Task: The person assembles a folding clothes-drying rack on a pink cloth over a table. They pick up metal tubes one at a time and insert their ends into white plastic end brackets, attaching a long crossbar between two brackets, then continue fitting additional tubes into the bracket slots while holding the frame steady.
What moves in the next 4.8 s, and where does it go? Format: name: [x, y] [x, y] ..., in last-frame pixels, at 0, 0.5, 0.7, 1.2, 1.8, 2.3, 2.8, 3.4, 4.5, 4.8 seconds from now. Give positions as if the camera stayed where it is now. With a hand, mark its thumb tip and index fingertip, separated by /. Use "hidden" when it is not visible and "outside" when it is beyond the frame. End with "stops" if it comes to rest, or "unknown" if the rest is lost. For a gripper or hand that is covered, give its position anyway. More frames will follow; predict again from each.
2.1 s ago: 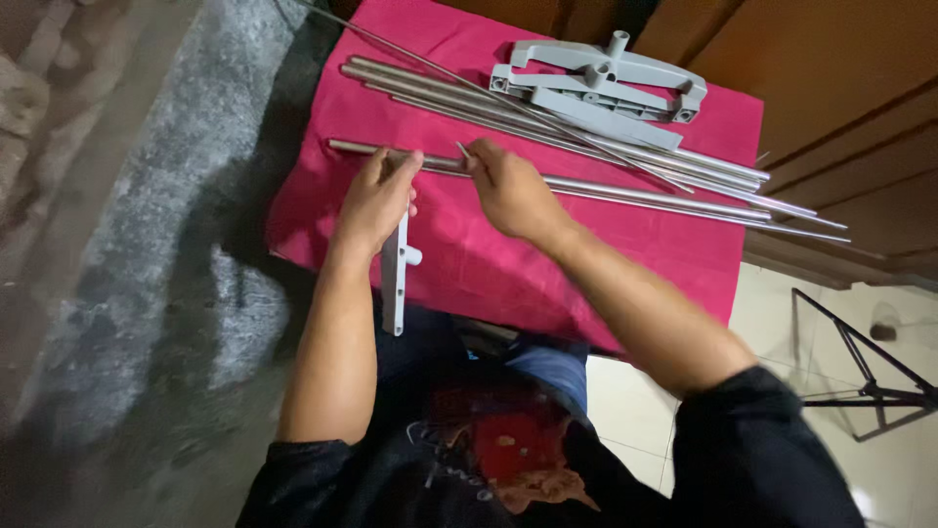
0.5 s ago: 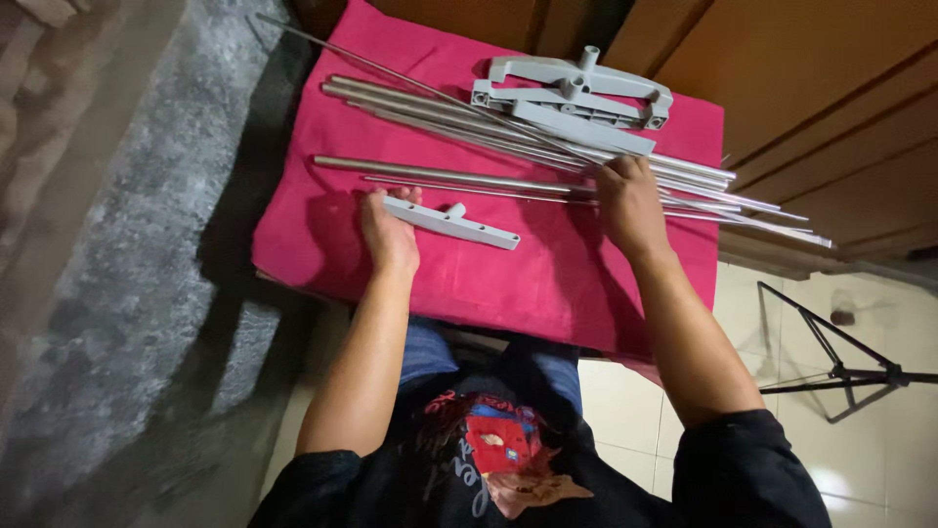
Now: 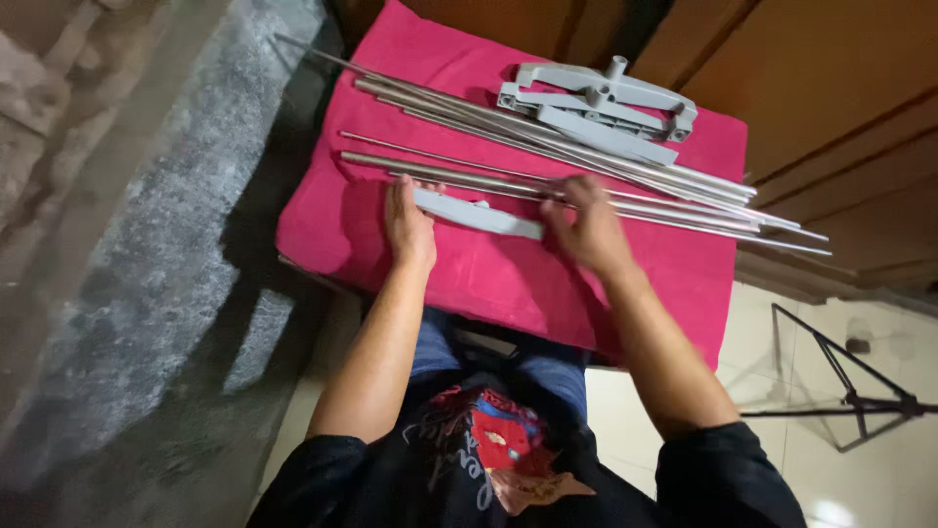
small gray bracket with holes: [476, 214] [532, 221] [547, 233] [551, 236] [550, 234] [558, 230] [572, 226] [581, 227] [587, 213] [587, 213]
large gray arched foot bracket: [594, 107] [594, 107] [594, 107] [594, 107] [594, 107] [594, 107] [594, 107] [600, 118] [556, 146] [543, 172]
left hand: [401, 180]/[413, 180] [467, 199]/[457, 187] [488, 220]/[484, 213] [484, 237]/[482, 224] [485, 235]/[484, 218] [493, 218]/[490, 206] [531, 229]/[527, 204] [533, 231]/[527, 206] [499, 162]/[486, 127] [511, 200]/[522, 202]
right hand: [543, 205]/[547, 188] [593, 242]/[595, 219] [607, 247]/[616, 224] [607, 252]/[618, 242] [605, 244]/[617, 237] [592, 250]/[612, 230] [605, 237]/[620, 208] [626, 142]/[634, 123] [608, 151]/[607, 122] [579, 162]/[573, 139]

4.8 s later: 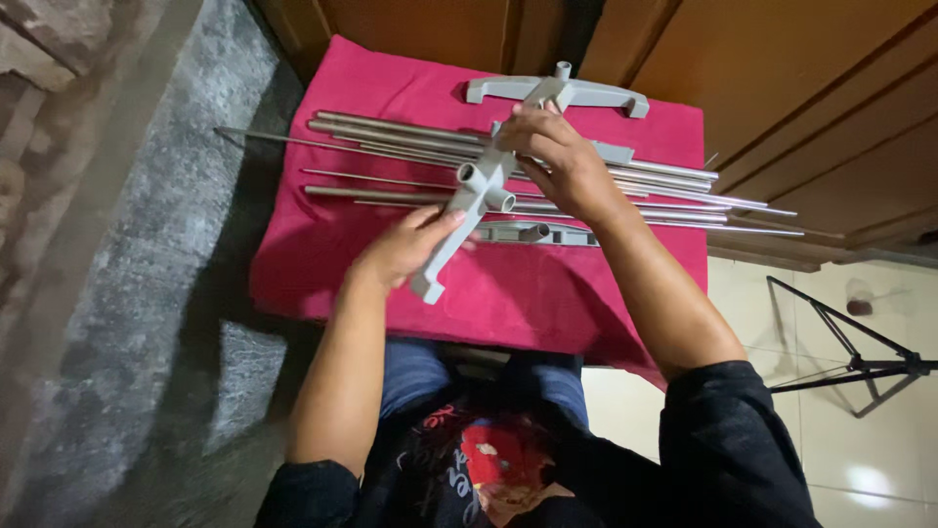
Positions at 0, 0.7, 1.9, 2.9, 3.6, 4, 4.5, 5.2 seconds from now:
large gray arched foot bracket: [487, 183] [419, 184] [394, 183] [340, 175] [344, 189] [340, 193] [307, 187] [297, 215]
thick steel tube: [519, 205] [515, 196] [525, 188] [604, 190] [626, 204] [599, 235] [587, 245] [552, 243]
left hand: [460, 215]/[475, 214] [433, 213]/[428, 214] [419, 217]/[413, 219] [352, 198]/[350, 199] [361, 235]/[349, 205] [353, 247]/[340, 204] [324, 214]/[298, 190] [323, 227]/[298, 216]
right hand: [517, 169]/[505, 148] [529, 241]/[512, 217] [527, 192]/[525, 182] [598, 197]/[605, 183] [583, 217]/[603, 199] [562, 229]/[594, 254] [534, 245]/[568, 239] [516, 253]/[528, 234]

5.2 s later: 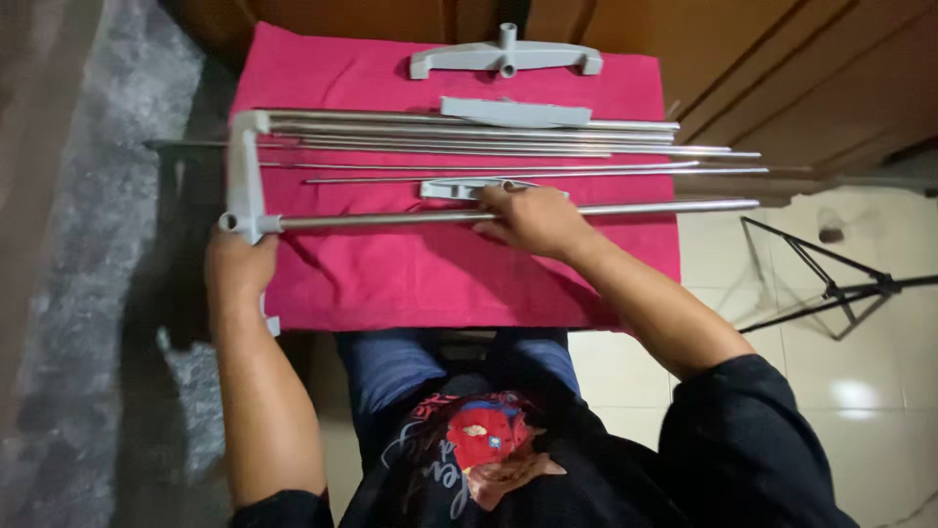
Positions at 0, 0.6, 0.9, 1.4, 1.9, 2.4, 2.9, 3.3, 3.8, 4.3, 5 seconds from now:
large gray arched foot bracket: [243, 220] [252, 234] [248, 234] [247, 235] [247, 235] [247, 235] [247, 235] [247, 235] [247, 235] [231, 219] [223, 218]
large gray arched foot bracket: [507, 57] [507, 57] [507, 57] [507, 57] [501, 53] [552, 24] [731, 173] [763, 219] [758, 220] [758, 222] [752, 231]
thick steel tube: [516, 214] [498, 235] [498, 235] [498, 235] [493, 234] [484, 235] [489, 236] [495, 230] [495, 228] [482, 226] [474, 225]
left hand: [274, 229]/[245, 221] [274, 251]/[230, 242] [274, 252]/[220, 226] [322, 230]/[255, 189] [458, 247]/[448, 220] [459, 246]/[450, 220] [540, 245]/[526, 229] [542, 236]/[529, 224] [551, 241]/[530, 223] [559, 235]/[517, 221] [577, 239]/[532, 231]
right hand: [478, 231]/[489, 208] [539, 173]/[541, 164] [558, 123]/[571, 88] [560, 127]/[564, 104] [519, 56]/[523, 15] [544, 36]/[573, 11] [720, 169]/[746, 166] [759, 212]/[775, 202] [752, 209]/[765, 201] [751, 212]/[765, 198] [766, 207]/[747, 200]

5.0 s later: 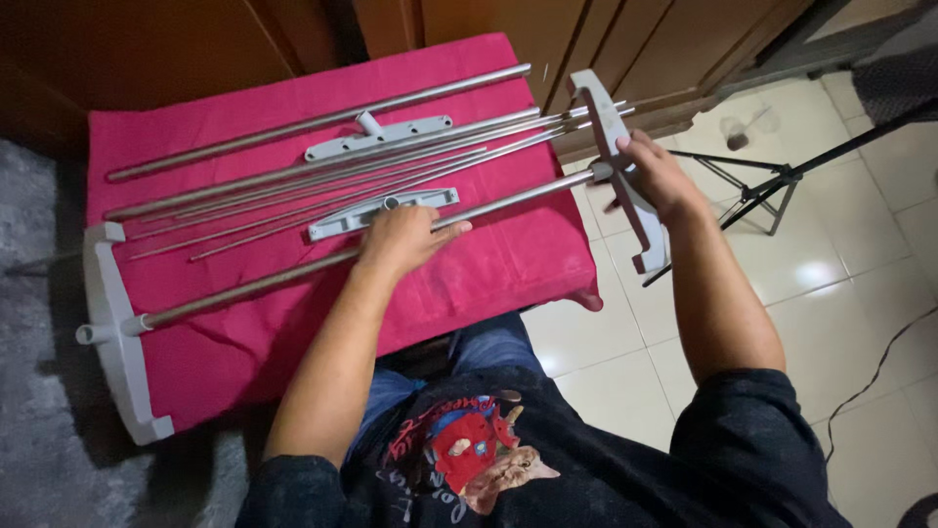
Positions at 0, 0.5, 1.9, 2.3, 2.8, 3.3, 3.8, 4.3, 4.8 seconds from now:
large gray arched foot bracket: [113, 331] [115, 320] [119, 317] [127, 321] [100, 358] [110, 349] [122, 369] stops
large gray arched foot bracket: [620, 166] [623, 163] [613, 171] [613, 163] [605, 178] [604, 201] [599, 215] [600, 208] [638, 196]
thick steel tube: [378, 246] [381, 239] [368, 245] [381, 242] [407, 244] [375, 280] [377, 291] [381, 286] [402, 275]
left hand: [469, 229]/[429, 234] [468, 223]/[431, 226] [472, 224]/[423, 242] [477, 218]/[439, 207] [140, 304]/[89, 303] [101, 345]/[102, 374] [110, 358]/[113, 385] [118, 350]/[121, 368] [13, 403]/[42, 366]
right hand: [623, 141]/[611, 139] [611, 139]/[605, 141] [609, 156]/[611, 131] [612, 141]/[601, 141] [621, 154]/[606, 171] [617, 182]/[600, 175] [608, 190]/[594, 199] [605, 186]/[594, 182] [657, 176]/[641, 166]

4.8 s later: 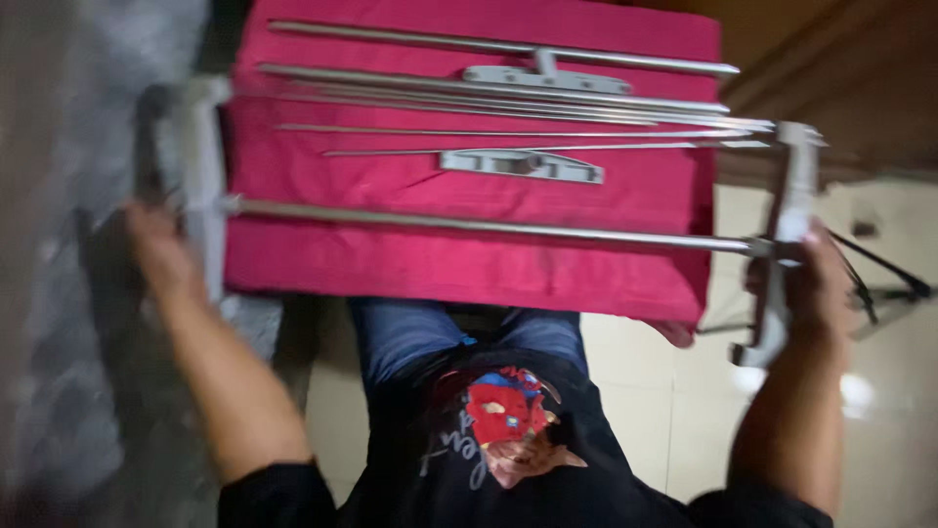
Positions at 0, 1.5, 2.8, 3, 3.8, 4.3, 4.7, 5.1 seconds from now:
large gray arched foot bracket: [202, 201] [239, 169] [246, 153] [245, 137] [232, 151] [222, 149] [225, 146] [227, 175]
large gray arched foot bracket: [784, 249] [784, 214] [778, 239] [769, 238] [757, 242] [748, 247] [744, 231] [756, 222]
thick steel tube: [495, 227] [495, 194] [474, 194] [466, 186] [467, 196] [481, 203] [481, 193] [482, 203]
left hand: [121, 200]/[150, 176] [626, 225]/[595, 190] [623, 234]/[576, 214] [629, 234]/[583, 212] [626, 238]/[581, 219] [588, 218]/[568, 176] [237, 165]/[203, 167] [240, 205]/[219, 202]
right hand: [814, 238]/[793, 219] [786, 238]/[798, 156] outside [900, 176]/[873, 159] [788, 168]/[772, 162] [755, 178]/[739, 177] [759, 159]/[736, 159] [766, 150]/[749, 145]

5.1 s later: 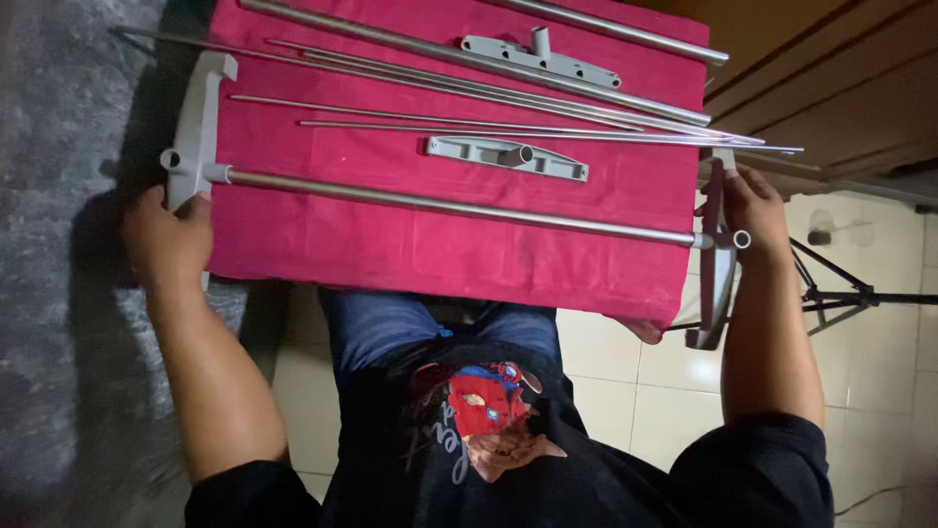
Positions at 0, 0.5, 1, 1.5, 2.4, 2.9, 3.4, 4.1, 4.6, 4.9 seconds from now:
large gray arched foot bracket: [724, 241] [728, 231] [734, 227] [729, 213] stops
thin steel rod: [550, 135] [550, 135] [550, 135] [550, 135] [532, 118] [526, 143] [549, 154] [500, 102] [507, 111] [514, 105]
left hand: [205, 196]/[180, 192] [208, 177]/[156, 157] [187, 160]/[177, 152] [163, 163]/[148, 148] [312, 128]/[300, 116] [375, 191]/[368, 179] [408, 217]/[398, 197] [285, 98]/[301, 86] [342, 98]/[273, 58] [399, 128]/[343, 77]
right hand: [736, 171]/[720, 165] [732, 161]/[720, 161] [736, 150]/[721, 153] [730, 142]/[727, 149] [638, 123]/[644, 119] [671, 121]/[678, 113] [681, 119]/[692, 113] [690, 119]/[706, 118] [606, 129]/[618, 119] [602, 119]/[612, 104]

